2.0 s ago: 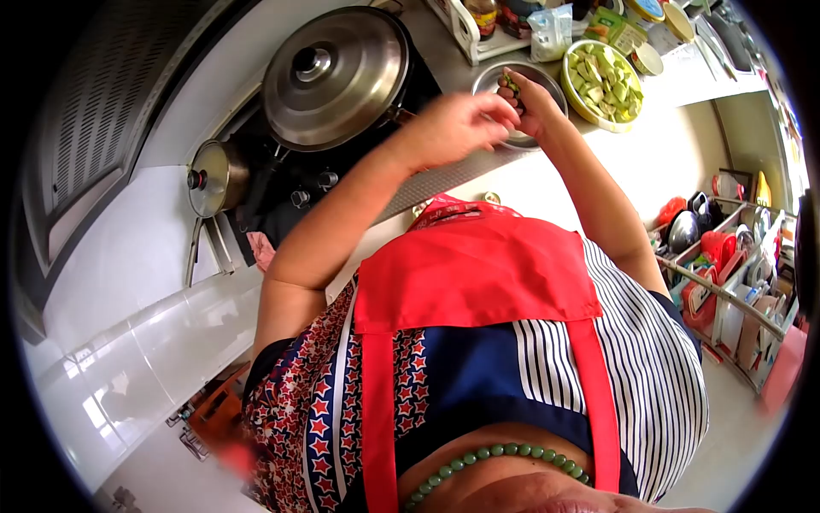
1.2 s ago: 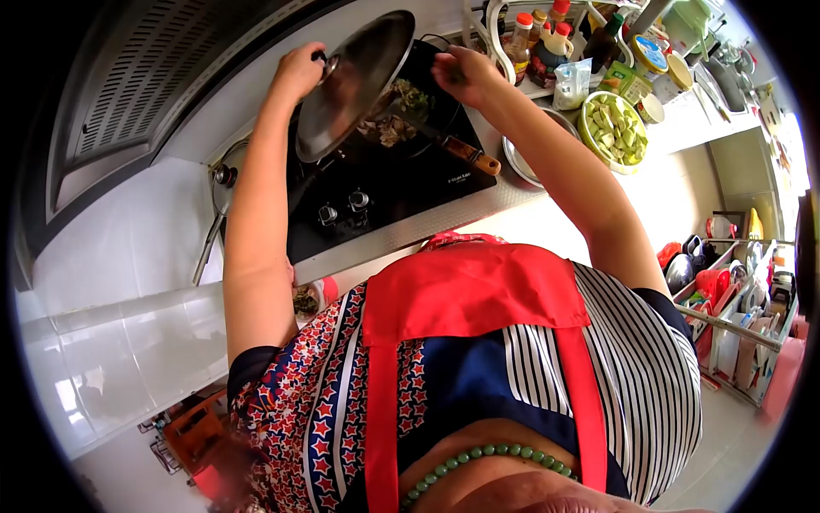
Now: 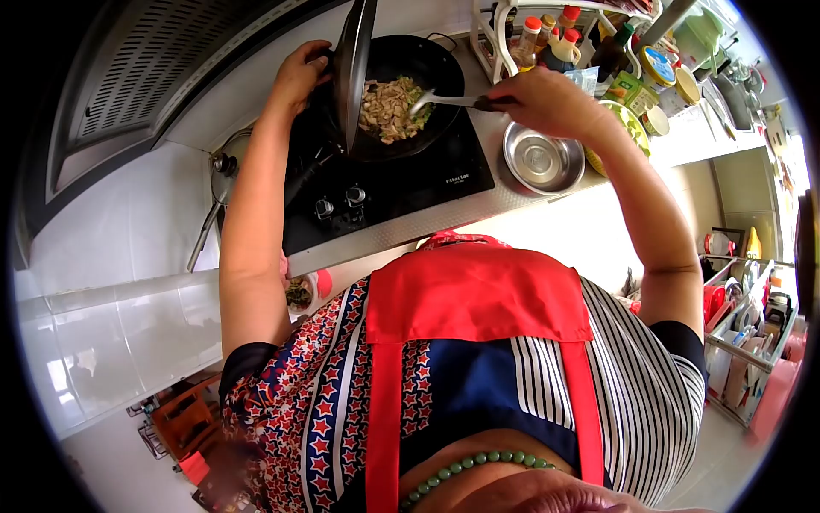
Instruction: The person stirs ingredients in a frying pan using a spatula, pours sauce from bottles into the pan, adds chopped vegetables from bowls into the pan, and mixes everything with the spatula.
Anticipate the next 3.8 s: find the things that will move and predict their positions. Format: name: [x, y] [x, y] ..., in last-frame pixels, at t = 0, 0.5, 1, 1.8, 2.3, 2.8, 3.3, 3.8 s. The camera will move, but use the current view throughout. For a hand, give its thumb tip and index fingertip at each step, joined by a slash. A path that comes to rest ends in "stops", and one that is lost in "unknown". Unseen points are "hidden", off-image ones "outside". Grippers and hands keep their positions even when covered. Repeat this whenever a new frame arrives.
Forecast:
large steel wok lid with black knob: [354, 67] [347, 66] [353, 72] [347, 71] [353, 78] [371, 69] [365, 68] [375, 64]
metal spatula with wooden handle: [471, 103] [436, 96] [458, 111] [416, 100] [438, 152] [450, 105] [490, 152] [469, 113]
handful of chopped green onions: [411, 100] [382, 76] [388, 83] hidden hidden hidden hidden hidden
chopped meat pieces: [389, 109] [383, 111] [398, 116] [386, 106] [369, 155] [414, 118] [400, 146] [412, 127]
left hand: [325, 58]/[330, 44] [319, 57]/[324, 44] [327, 59]/[331, 44] [318, 60]/[322, 44] [330, 60]/[334, 44] [343, 53]/[348, 35] [338, 52]/[342, 32] [343, 48]/[349, 28]
right hand: [508, 104]/[493, 94] [449, 103]/[445, 97] [486, 114]/[476, 104] [425, 107]/[424, 99] [485, 136]/[477, 126] [462, 106]/[459, 98] [534, 132]/[521, 126] [472, 105]/[473, 100]

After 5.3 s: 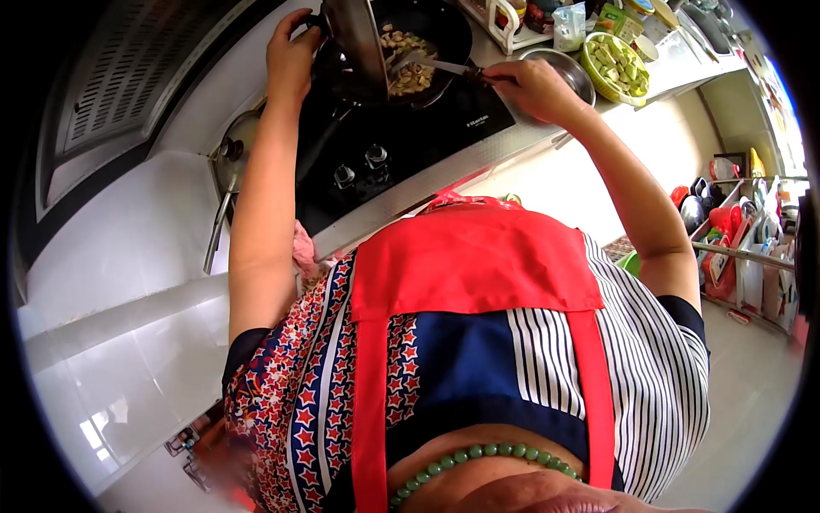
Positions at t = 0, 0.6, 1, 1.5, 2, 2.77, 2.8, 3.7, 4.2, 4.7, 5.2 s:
large steel wok lid with black knob: [356, 38] [339, 60] [314, 69] [304, 58] [304, 58] [304, 58] [304, 58] [304, 58] [307, 62] [251, 69] [258, 81]
metal spatula with wooden handle: [464, 71] [399, 88] stops
large dark soy sauce jug with red cap: [541, 13] [541, 13] [541, 13] outside outside outside outside outside outside [369, 15] [355, 33]
chopped meat pieces: [406, 64] hidden hidden hidden hidden hidden hidden hidden hidden [322, 82] [322, 82]
left hand: [314, 28]/[311, 12] [312, 51]/[319, 32] [296, 65]/[296, 41] outside outside [549, 78]/[525, 7] [550, 76]/[523, 5] [316, 30]/[293, 28] [287, 45]/[267, 50] [219, 60]/[235, 65] [220, 69]/[238, 68]
right hand: [497, 83]/[487, 73] [474, 25]/[465, 18] outside outside outside outside outside [493, 48]/[501, 3] [471, 44]/[468, 1] [402, 45]/[395, 5] [396, 55]/[382, 12]

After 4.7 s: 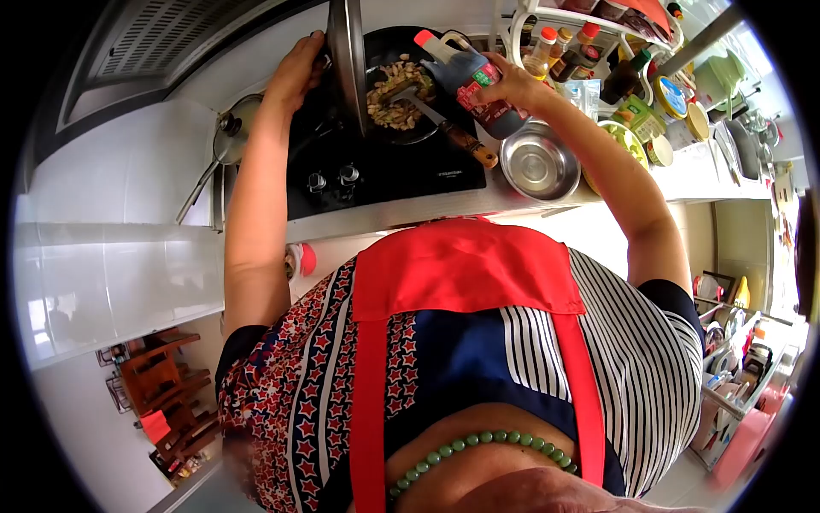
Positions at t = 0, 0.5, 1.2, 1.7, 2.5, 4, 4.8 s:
large steel wok lid with black knob: [347, 62] [347, 74] [397, 70] [401, 84] stops
large dark soy sauce jug with red cap: [475, 86] [466, 94] [521, 96] [567, 125] [569, 125] [575, 79] [573, 81]
left hand: [319, 34]/[328, 45] [317, 44]/[330, 49] [374, 42]/[351, 32] [399, 45]/[373, 34] [555, 67]/[559, 60] [561, 79]/[555, 66] [397, 55]/[397, 38]
right hand: [476, 100]/[483, 58] [467, 107]/[470, 60] [521, 112]/[529, 83] [561, 146]/[576, 114] [554, 153]/[576, 110] [578, 79]/[584, 81] [483, 131]/[481, 116]

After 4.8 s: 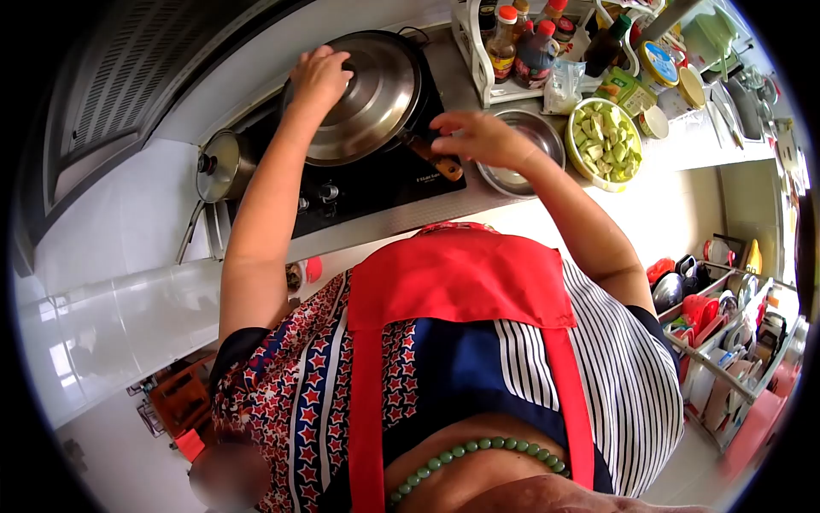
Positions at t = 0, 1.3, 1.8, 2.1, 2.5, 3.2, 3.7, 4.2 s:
large steel wok lid with black knob: [354, 99] [347, 78] [331, 79] [331, 80] [325, 77] [313, 77] [326, 86] [309, 82]
metal spatula with wooden handle: [425, 150] [411, 128] [399, 123] [423, 123] [430, 101] [381, 87] [416, 137] [401, 117]
chopped meat pieces: hidden [377, 114] [368, 106] [366, 133] [362, 121] [352, 131] [369, 144] [360, 115]
left hand: [346, 72]/[343, 54] [314, 57]/[315, 45] [296, 66]/[299, 52] [298, 69]/[300, 55] [292, 72]/[294, 56] [279, 70]/[279, 53] [290, 74]/[287, 54] [274, 87]/[268, 69]
right hand: [438, 145]/[437, 125] [421, 137]/[423, 128] [421, 133]/[409, 117] [463, 121]/[458, 106] [437, 87]/[435, 90] [394, 96]/[388, 91] [457, 134]/[431, 121] [419, 127]/[412, 113]

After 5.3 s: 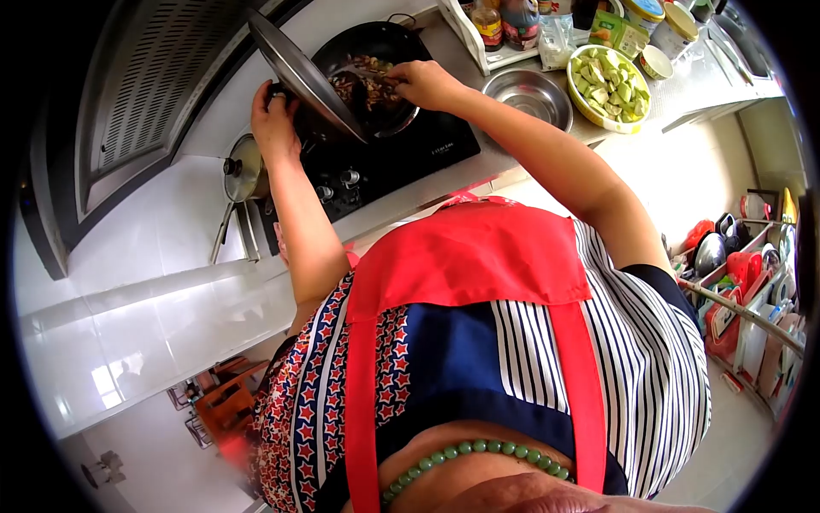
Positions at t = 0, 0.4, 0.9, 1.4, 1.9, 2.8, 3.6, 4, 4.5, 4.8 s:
large steel wok lid with black knob: [306, 80] [310, 79] [306, 77] [303, 83] [302, 78] [300, 75] [297, 79] [291, 81] stops
metal spatula with wooden handle: [382, 76] [408, 78] [397, 72] [391, 94] [405, 83] [435, 65] [413, 70] [401, 70] [399, 101] [422, 101]
left hand: [279, 93]/[273, 80] [282, 95]/[275, 82] [279, 94]/[270, 81] [277, 101]/[268, 88] [277, 96]/[269, 83] [276, 91]/[269, 80] [273, 96]/[265, 84] [267, 100]/[259, 88] stops
right hand: [396, 87]/[388, 77] [432, 76]/[418, 70] [411, 81]/[405, 70] [422, 98]/[404, 92] [419, 85]/[410, 76] [463, 54]/[448, 52] [425, 72]/[423, 65] [414, 71]/[413, 63] [415, 100]/[406, 93] [452, 98]/[449, 96]

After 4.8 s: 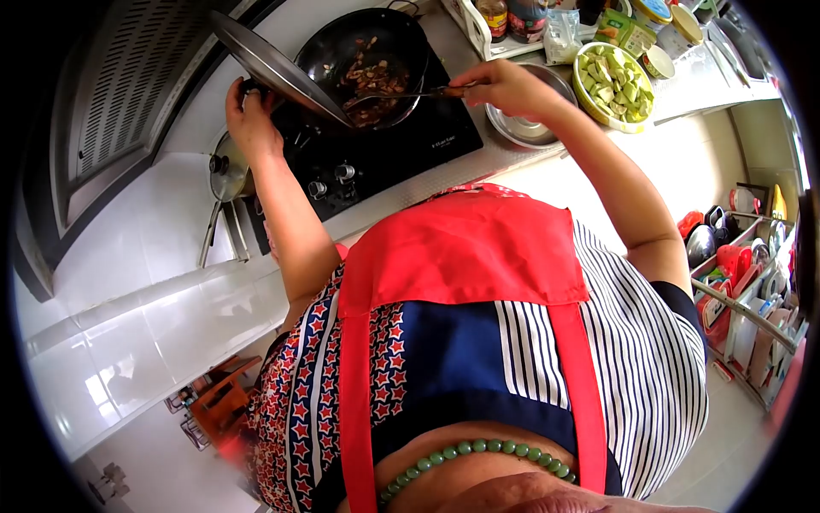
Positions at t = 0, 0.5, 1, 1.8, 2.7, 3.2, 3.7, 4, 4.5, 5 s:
large steel wok lid with black knob: [279, 72] [282, 65] [294, 59] [300, 9] [279, 37] [244, 73] [524, 27] [623, 99] [558, 122] [552, 109]
metal spatula with wooden handle: [425, 94] [418, 65] [423, 83] [437, 96] stops
sauce bottle with yellow label and orange cap: [491, 17] [491, 17] [491, 17] [491, 17] [492, 6] [499, 3] [589, 87] [635, 214] [591, 220] [573, 217]
left hand: [253, 89]/[247, 76] [258, 90]/[247, 76] [265, 81]/[256, 68] [311, 32]/[306, 21] [262, 66]/[258, 53] [229, 83]/[219, 74] [467, 29]/[463, 6] [591, 85]/[601, 85] [534, 105]/[559, 106] [513, 167]/[523, 162]
right hand: [466, 95]/[460, 92] [441, 73]/[437, 65] [451, 102]/[442, 85] [631, 133]/[635, 138] outside outside [613, 21]/outside [684, 181]/[688, 167] [634, 189]/[627, 176] [606, 180]/[599, 168]

